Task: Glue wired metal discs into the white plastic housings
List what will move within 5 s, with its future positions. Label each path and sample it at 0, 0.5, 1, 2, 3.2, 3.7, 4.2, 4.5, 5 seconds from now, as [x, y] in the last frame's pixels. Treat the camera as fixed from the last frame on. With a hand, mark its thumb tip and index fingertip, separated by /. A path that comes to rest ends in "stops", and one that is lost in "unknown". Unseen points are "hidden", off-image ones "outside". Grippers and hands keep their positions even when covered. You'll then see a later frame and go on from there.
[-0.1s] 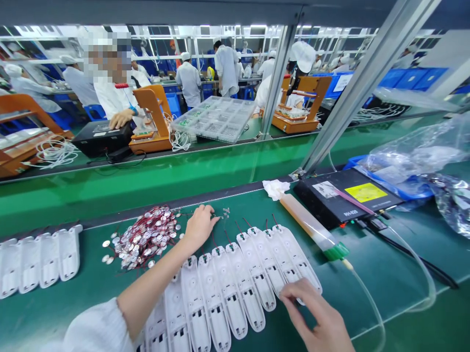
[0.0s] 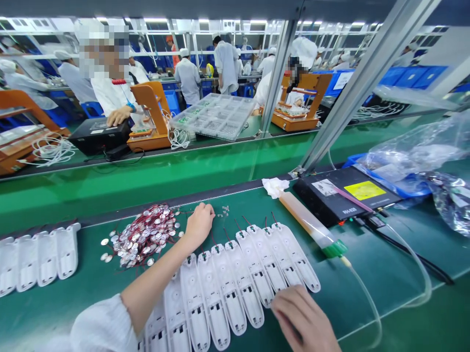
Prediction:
left hand: [211, 212]/[212, 214] [210, 214]/[214, 219] [244, 255]/[245, 258] [217, 213]/[221, 217] unknown
right hand: [280, 306]/[272, 308] outside/[258, 322] [262, 293]/[259, 287] [258, 324]/[247, 324] unknown

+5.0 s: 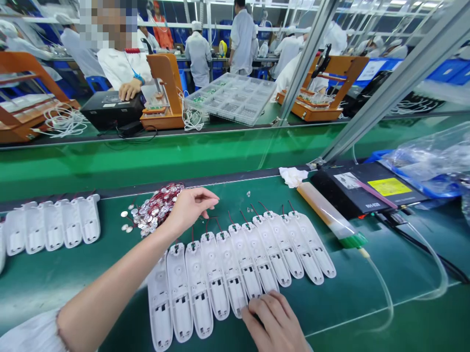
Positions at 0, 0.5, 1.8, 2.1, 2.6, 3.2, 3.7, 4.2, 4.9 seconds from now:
left hand: [219, 200]/[217, 202] [227, 223]/[224, 224] [208, 191]/[207, 190] [208, 190]/[206, 189] [198, 185]/[203, 185] [207, 200]/[204, 201] [240, 228]/[239, 230] [241, 194]/[237, 193] [181, 235]/[182, 238]
right hand: outside/[240, 312] outside/[241, 311] [278, 283]/[272, 277] [245, 309]/[236, 313] [232, 323]/[221, 315] [243, 263]/[234, 259] [253, 249]/[244, 247] [303, 258]/[300, 255] [210, 351]/[207, 335]

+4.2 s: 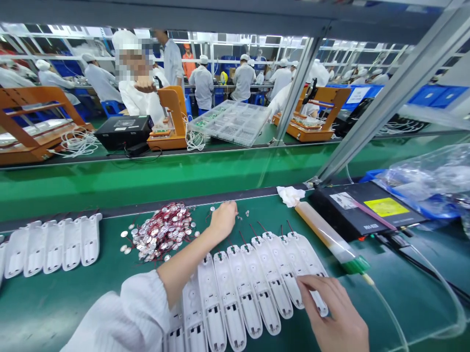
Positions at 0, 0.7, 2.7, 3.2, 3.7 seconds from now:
left hand: [240, 213]/[237, 212] [179, 258]/[181, 261] [171, 329]/[182, 306] [232, 221]/[233, 219] [239, 222]/[233, 228]
right hand: [302, 285]/[299, 282] outside outside unknown

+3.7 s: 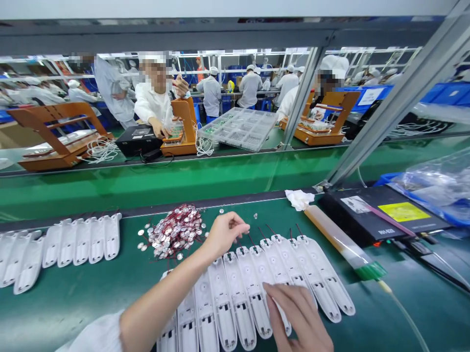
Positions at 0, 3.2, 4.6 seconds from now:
glue syringe with amber glue and green cap: [341, 242] [351, 221] [388, 197]
left hand: [249, 223]/[243, 228] [344, 224]/[356, 214] [297, 203]/[303, 204]

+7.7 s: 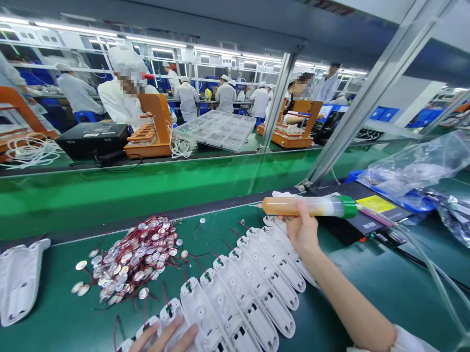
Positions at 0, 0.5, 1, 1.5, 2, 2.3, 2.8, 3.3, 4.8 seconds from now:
glue syringe with amber glue and green cap: [308, 206] [354, 194] [371, 207] [352, 209] [349, 209] [345, 209] [347, 208] [350, 207] hidden
right hand: [297, 200]/[295, 201] [344, 184]/[331, 186] [332, 206]/[338, 207] [315, 207]/[317, 211] [312, 207]/[315, 212] [311, 206]/[313, 212] [312, 206]/[315, 211] [314, 206]/[318, 212] unknown

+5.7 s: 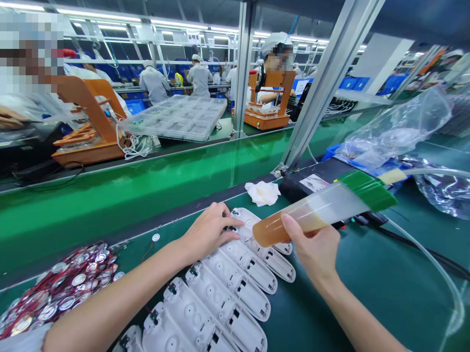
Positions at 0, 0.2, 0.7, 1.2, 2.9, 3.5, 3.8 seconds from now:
glue syringe with amber glue and green cap: [322, 209] [323, 204] [329, 207] [329, 205] [336, 225] [319, 228] [317, 227]
left hand: [238, 236]/[244, 224] [237, 236]/[244, 224] [237, 235]/[244, 224] [237, 235]/[243, 224] [222, 242]/[228, 230] stops
right hand: [283, 214]/[286, 220] [284, 213]/[288, 217] [285, 212]/[291, 220] [287, 212]/[292, 221] [286, 228]/[291, 228] [266, 232]/[275, 235] [263, 232]/[271, 236]

